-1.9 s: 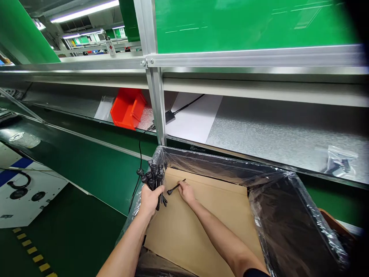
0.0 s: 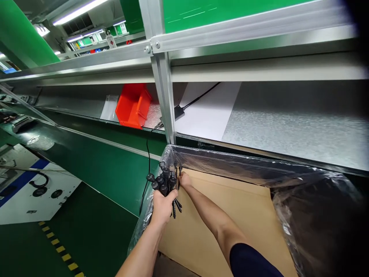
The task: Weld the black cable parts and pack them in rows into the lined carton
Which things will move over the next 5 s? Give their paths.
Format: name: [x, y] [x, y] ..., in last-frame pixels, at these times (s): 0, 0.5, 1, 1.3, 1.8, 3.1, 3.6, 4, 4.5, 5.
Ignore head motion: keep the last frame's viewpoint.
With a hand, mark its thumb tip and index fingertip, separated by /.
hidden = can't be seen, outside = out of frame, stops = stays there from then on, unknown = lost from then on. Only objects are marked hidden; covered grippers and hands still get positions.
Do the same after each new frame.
bundle of black cable parts: [164, 183] [172, 184] [177, 190] [161, 183] [162, 183] [165, 187] [164, 185] [167, 184] [174, 189] [165, 185]
black cable part: hidden hidden [192, 199] [197, 186] [181, 179] hidden hidden hidden hidden hidden
black cable part: hidden hidden hidden hidden hidden [191, 188] [181, 179] [181, 175] hidden hidden
black cable part: hidden hidden hidden hidden hidden hidden hidden hidden [184, 195] [187, 185]
left hand: [177, 190]/[176, 186] [181, 195]/[178, 182] [187, 201]/[183, 189] [174, 189]/[173, 188] [177, 189]/[174, 184] [178, 189]/[175, 186] [176, 189]/[175, 189] [178, 190]/[176, 186] [185, 194]/[182, 188] [177, 187]/[174, 186]

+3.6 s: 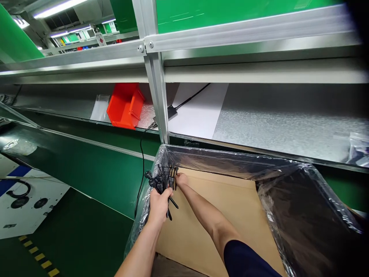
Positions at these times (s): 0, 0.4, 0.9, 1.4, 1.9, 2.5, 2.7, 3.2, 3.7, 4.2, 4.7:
bundle of black cable parts: [159, 185] [162, 183] [170, 188] [160, 184] [161, 183] [173, 191] [166, 189] [162, 187] stops
black cable part: hidden hidden [179, 193] [182, 184] [176, 178] hidden hidden hidden hidden hidden hidden
black cable part: hidden hidden hidden hidden hidden [182, 194] [188, 189] [180, 178] [179, 177] hidden hidden
black cable part: hidden hidden hidden hidden hidden hidden hidden hidden hidden [196, 180] [183, 184]
left hand: [172, 188]/[170, 188] [174, 188]/[171, 185] [181, 192]/[178, 187] [172, 186]/[170, 185] [173, 186]/[171, 185] [185, 198]/[182, 193] [178, 191]/[176, 188] [175, 188]/[172, 187] [175, 188]/[172, 186] [175, 186]/[172, 189] [174, 186]/[171, 187]
right hand: [175, 176]/[176, 178] [174, 173]/[176, 176] [180, 191]/[179, 191] [182, 188]/[179, 189] [177, 186]/[172, 185] [181, 194]/[182, 196] [187, 182]/[187, 185] [178, 174]/[180, 176] [181, 175]/[179, 176] [193, 181]/[192, 181] [186, 184]/[180, 181]

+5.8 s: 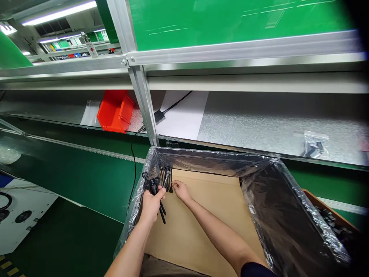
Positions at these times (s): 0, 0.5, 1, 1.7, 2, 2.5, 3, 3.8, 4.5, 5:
bundle of black cable parts: [153, 189] [158, 189] [164, 193] [163, 194] [155, 189] [156, 190] [158, 190] [161, 194] [157, 190] [157, 189]
black cable part: hidden hidden hidden [170, 195] [189, 182] [177, 185] [174, 182] [174, 180] [174, 180] hidden
black cable part: hidden hidden hidden hidden hidden hidden hidden [169, 198] [179, 179] [176, 179]
left hand: [165, 188]/[162, 188] [168, 192]/[167, 190] [172, 200]/[171, 198] [173, 196]/[171, 193] [166, 190]/[163, 189] [166, 191]/[163, 190] [166, 191]/[164, 191] [171, 194]/[170, 195] [164, 190]/[163, 190] [166, 190]/[164, 190]
right hand: [173, 184]/[170, 184] [177, 181]/[177, 184] [174, 178]/[174, 182] [170, 194]/[171, 199] [186, 181]/[184, 180] [179, 188]/[174, 188] [176, 186]/[174, 184] [170, 194]/[169, 197] [176, 174]/[180, 177] [176, 173]/[178, 177]

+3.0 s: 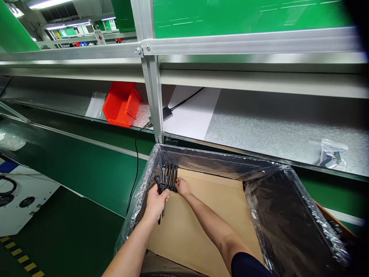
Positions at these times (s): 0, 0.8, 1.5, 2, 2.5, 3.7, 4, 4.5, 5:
bundle of black cable parts: [161, 189] [164, 192] [160, 188] [161, 187] [167, 193] [168, 191] [168, 190] hidden hidden
black cable part: hidden [172, 197] [181, 178] [178, 178] [182, 176] hidden hidden hidden hidden
black cable part: hidden hidden hidden hidden [183, 189] [180, 180] stops
black cable part: hidden hidden hidden hidden hidden hidden hidden [172, 205] [187, 179]
left hand: [170, 189]/[167, 189] [175, 193]/[173, 194] [168, 189]/[166, 188] [170, 188]/[167, 188] [176, 194]/[173, 196] [169, 193]/[171, 197] [174, 192]/[173, 193] [175, 193]/[176, 193] [172, 189]/[172, 189]
right hand: [178, 185]/[176, 182] [174, 193]/[172, 196] [179, 173]/[182, 176] [178, 172]/[180, 176] [182, 187]/[181, 189] [182, 179]/[180, 177] [177, 185]/[175, 188] [174, 194]/[169, 196] [185, 176]/[186, 177]

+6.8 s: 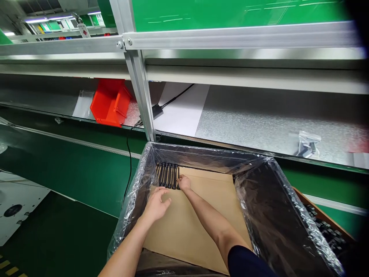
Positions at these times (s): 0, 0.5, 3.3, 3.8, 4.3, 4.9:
second bundle of black cable parts: hidden hidden [326, 229] outside outside [193, 222]
left hand: [168, 200]/[170, 192] [168, 198]/[169, 193] [169, 210]/[162, 209] [172, 211]/[163, 210] [209, 226]/[199, 212] [202, 247]/[204, 218]
right hand: [178, 179]/[178, 177] [180, 178]/[180, 177] [315, 229]/[338, 238] [358, 233]/outside outside [184, 224]/[185, 216]

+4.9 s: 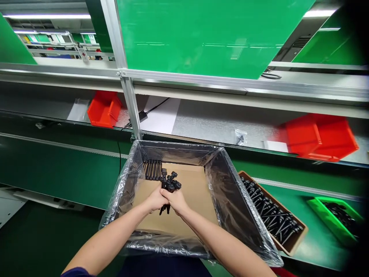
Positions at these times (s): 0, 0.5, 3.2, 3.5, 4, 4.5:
second bundle of black cable parts: [168, 189] [162, 184] [141, 165] stops
black cable part: hidden hidden hidden [151, 162] [170, 160] [168, 173]
left hand: [173, 202]/[176, 186] [168, 190]/[171, 186] [150, 165]/[146, 166] [151, 165]/[148, 167] stops
right hand: [162, 189]/[163, 186] [163, 184]/[164, 184] [162, 168]/[163, 170] [157, 165]/[156, 167] [168, 161]/[168, 162] [167, 173]/[166, 174]

